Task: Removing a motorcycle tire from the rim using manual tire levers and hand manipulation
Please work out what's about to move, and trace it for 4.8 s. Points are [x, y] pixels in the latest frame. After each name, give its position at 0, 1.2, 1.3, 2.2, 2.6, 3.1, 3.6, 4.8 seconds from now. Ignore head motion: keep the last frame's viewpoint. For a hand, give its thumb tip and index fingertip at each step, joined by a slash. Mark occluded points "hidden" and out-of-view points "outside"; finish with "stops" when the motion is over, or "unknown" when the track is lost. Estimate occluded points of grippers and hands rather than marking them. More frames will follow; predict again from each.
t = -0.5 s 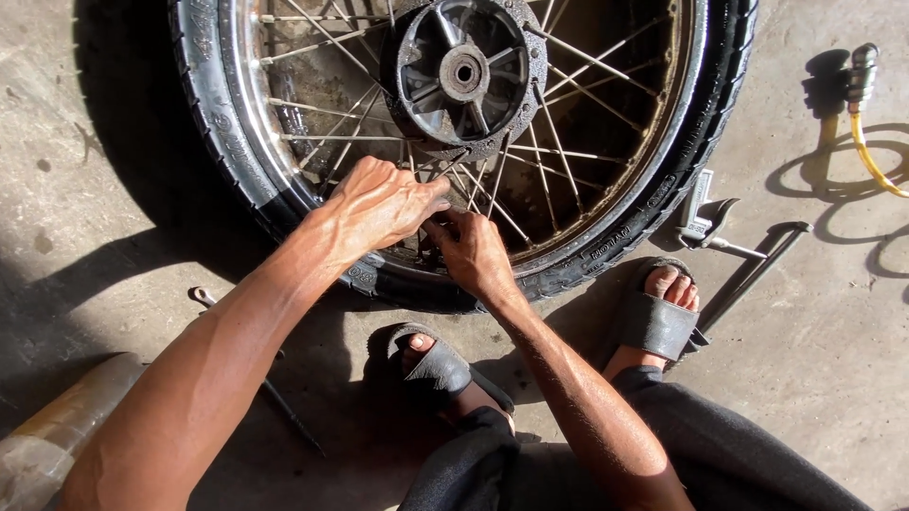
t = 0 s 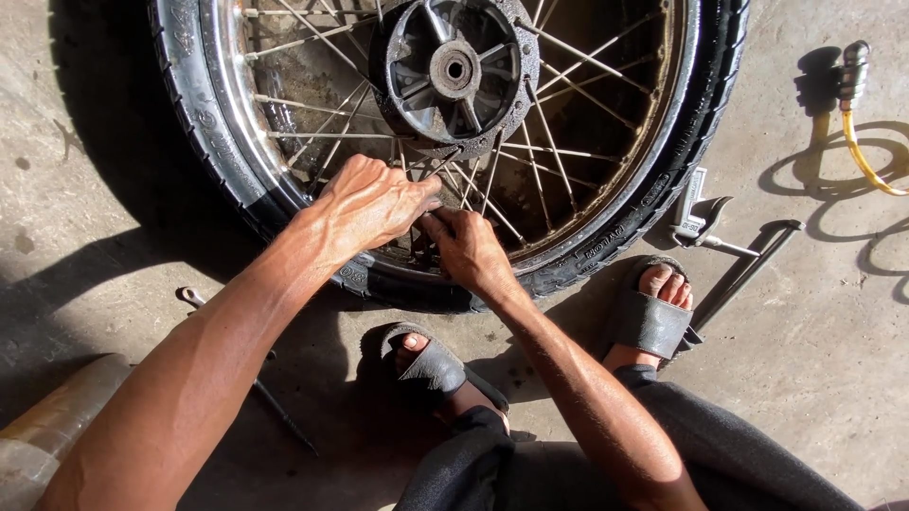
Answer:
long metal tire lever: [264, 392] [264, 392] [264, 392] [256, 376] outside [167, 444] [218, 421] [261, 411]
left hand: [432, 192]/[439, 173] [396, 203]/[427, 180] [397, 234]/[406, 186] [267, 385]/[261, 388] outside/[134, 478] [158, 453]/[159, 434] [207, 446]/[213, 425] [257, 417]/[247, 397]
right hand: [421, 219]/[421, 229] [439, 234]/[439, 217] [464, 239]/[470, 228] [495, 217]/[467, 200] [388, 285]/[402, 209] [364, 287]/[403, 222] [364, 287]/[404, 220] [363, 287]/[410, 229]

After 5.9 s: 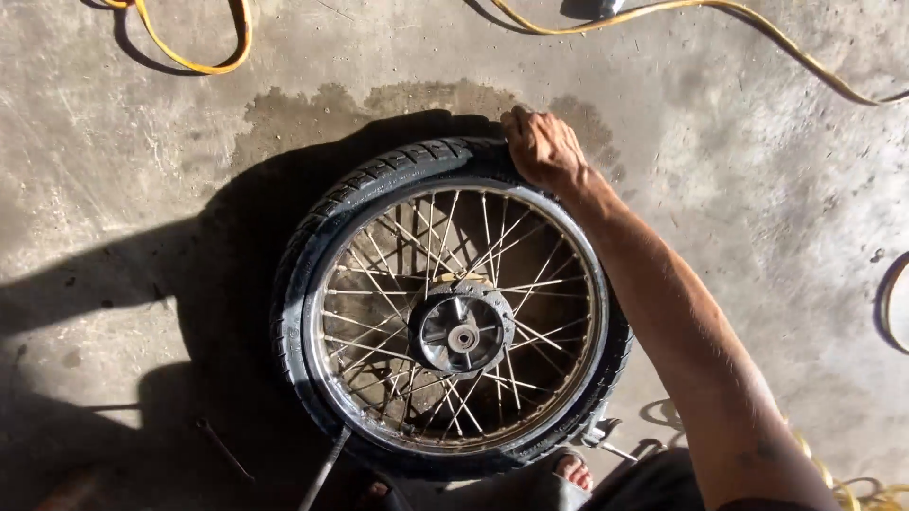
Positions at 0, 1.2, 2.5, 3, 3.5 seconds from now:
spoked motorcycle wheel with black tire: [460, 329] [489, 326] [464, 343] [470, 331] [458, 321]
long metal tire lever: [321, 476] [404, 406] [407, 347] [404, 348] [413, 376]
left hand: [310, 487]/[331, 479] [433, 378]/[441, 366] [446, 315]/[445, 322] [435, 314]/[434, 328] [462, 332]/[457, 323]
right hand: [510, 114]/[519, 138] [550, 178]/[554, 191] [604, 210]/[610, 222] [355, 113]/[387, 129] [341, 131]/[357, 138]

